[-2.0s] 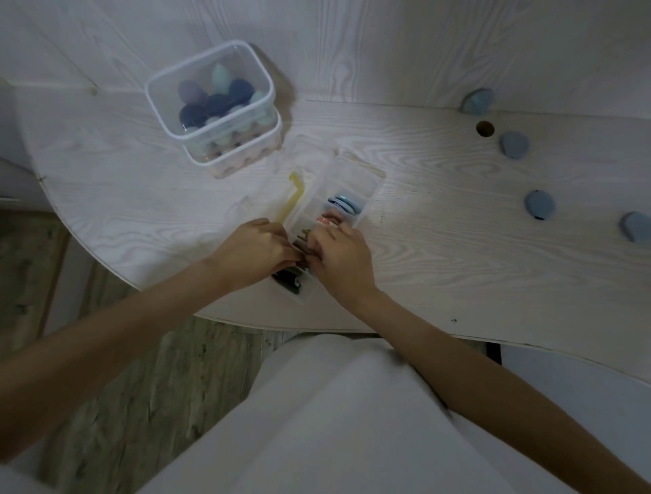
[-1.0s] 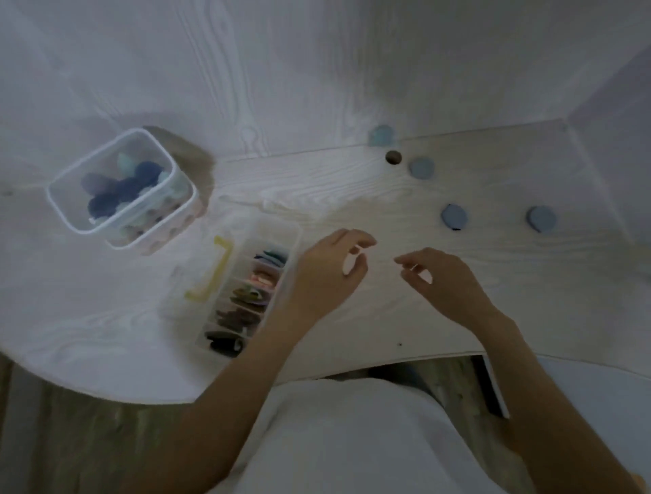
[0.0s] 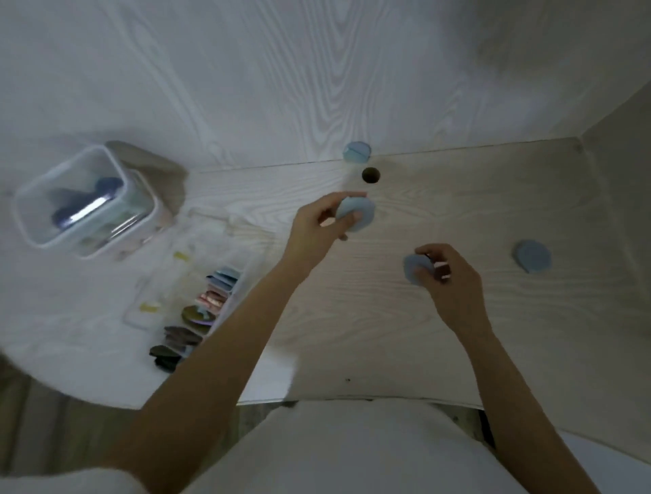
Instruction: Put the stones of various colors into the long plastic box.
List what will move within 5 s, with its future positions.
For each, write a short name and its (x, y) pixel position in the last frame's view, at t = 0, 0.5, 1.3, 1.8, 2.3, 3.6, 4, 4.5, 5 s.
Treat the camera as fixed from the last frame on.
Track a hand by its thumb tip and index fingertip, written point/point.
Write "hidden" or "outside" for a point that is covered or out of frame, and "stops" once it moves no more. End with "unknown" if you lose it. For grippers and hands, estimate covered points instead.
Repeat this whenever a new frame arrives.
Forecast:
long clear plastic box with yellow handle: (201, 311) (201, 311) (201, 311) (201, 311) (223, 301) (254, 318) (317, 321) (376, 334) (389, 334)
flat round blue stone: (355, 213) (219, 253) hidden hidden hidden hidden hidden hidden hidden
flat round blue stone: (418, 269) (259, 264) (226, 256) hidden hidden hidden hidden hidden hidden
flat round blue stone: (532, 256) (532, 256) (532, 256) (532, 256) (532, 256) (532, 256) (532, 256) (485, 258) (429, 262)
left hand: (353, 211)/(358, 194) (208, 248)/(218, 240) (217, 263)/(224, 264) (215, 264)/(228, 260) (240, 241)/(250, 245) (282, 260)/(290, 260) (346, 263)/(349, 261) (401, 273)/(400, 270) (412, 284)/(411, 278)
right hand: (416, 265)/(416, 253) (266, 260)/(264, 250) (228, 257)/(235, 254) (237, 257)/(242, 255) (343, 160)/(361, 150) (307, 262)/(307, 265) (436, 272)/(431, 257) (523, 262)/(532, 250) (426, 265)/(426, 258)

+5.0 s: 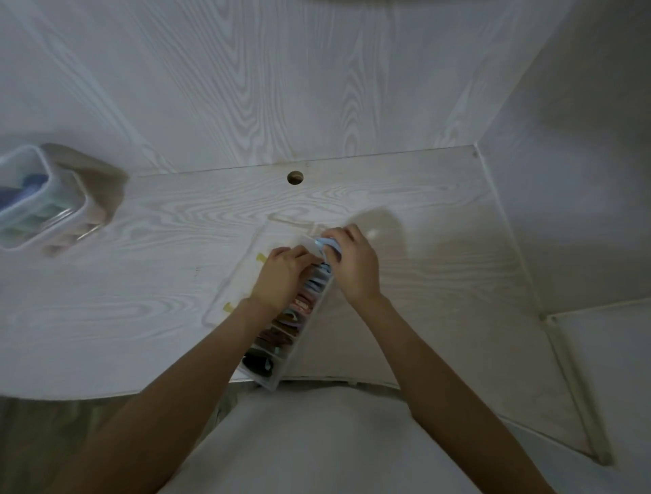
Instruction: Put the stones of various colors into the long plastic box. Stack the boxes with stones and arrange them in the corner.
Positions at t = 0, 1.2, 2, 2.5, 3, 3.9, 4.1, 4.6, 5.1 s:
long clear plastic box with yellow handle: (293, 314) (291, 312) (280, 307) (276, 286) (290, 265) (305, 259) (359, 247) (474, 174) (496, 164)
left hand: (314, 267)/(319, 264) (314, 269)/(317, 269) (276, 258)/(283, 240) (260, 247)/(256, 239) (220, 196)/(227, 198) (275, 264)/(253, 249) (328, 241)/(307, 221) (464, 199)/(455, 194) (458, 191)/(465, 184)
right hand: (324, 249)/(325, 242) (329, 259)/(333, 263) (335, 235)/(334, 236) (328, 235)/(327, 230) (363, 207)/(368, 203) (333, 276)/(352, 235) (380, 275)/(403, 240) (465, 211)/(490, 202) (477, 202)/(500, 186)

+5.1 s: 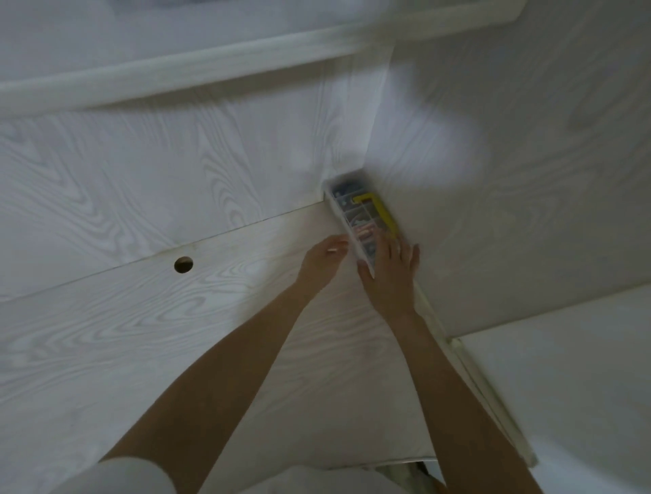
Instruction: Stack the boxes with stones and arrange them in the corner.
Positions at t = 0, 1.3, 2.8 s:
stack of clear tubs with egg-shaped stones: hidden outside (289, 218)
left hand: (344, 249)/(348, 239) outside (263, 238)/(256, 234)
right hand: (361, 258)/(377, 237) outside (323, 230)/(324, 225)

